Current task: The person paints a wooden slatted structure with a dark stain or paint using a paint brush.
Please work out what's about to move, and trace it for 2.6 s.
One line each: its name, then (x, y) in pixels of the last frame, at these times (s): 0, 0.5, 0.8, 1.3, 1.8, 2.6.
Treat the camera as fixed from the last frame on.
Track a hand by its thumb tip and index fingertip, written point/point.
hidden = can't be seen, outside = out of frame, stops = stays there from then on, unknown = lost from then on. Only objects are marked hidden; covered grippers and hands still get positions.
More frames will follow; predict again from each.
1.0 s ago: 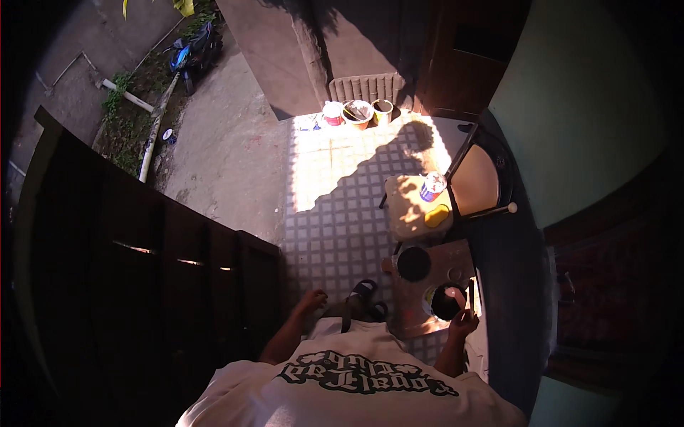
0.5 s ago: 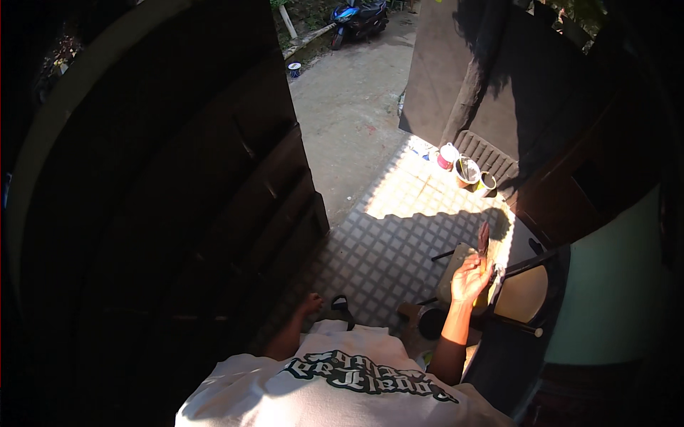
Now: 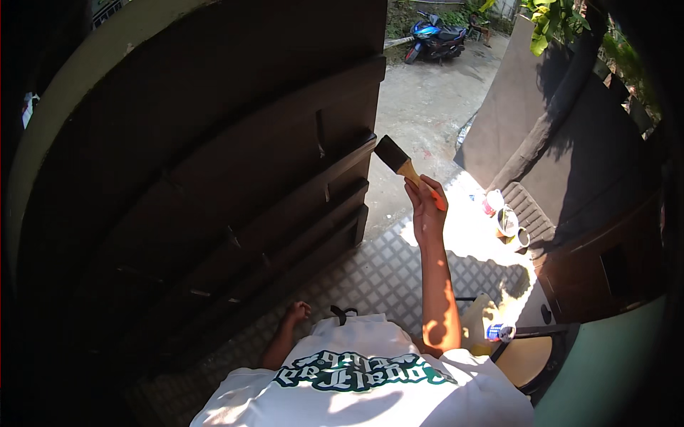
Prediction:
paint brush with orange handle: (409, 172) (353, 130) (384, 116) (360, 127) (354, 131) (358, 140)
left hand: (306, 309)/(311, 309) (311, 322)/(317, 323) (334, 327)/(338, 327) (349, 341)/(348, 337) (328, 340)/(330, 339) (325, 337)/(330, 336)
right hand: (420, 184)/(418, 177) (362, 135)/(363, 129) (381, 123)/(382, 117) (363, 133)/(364, 127) (353, 139)/(355, 133) (363, 148)/(364, 142)

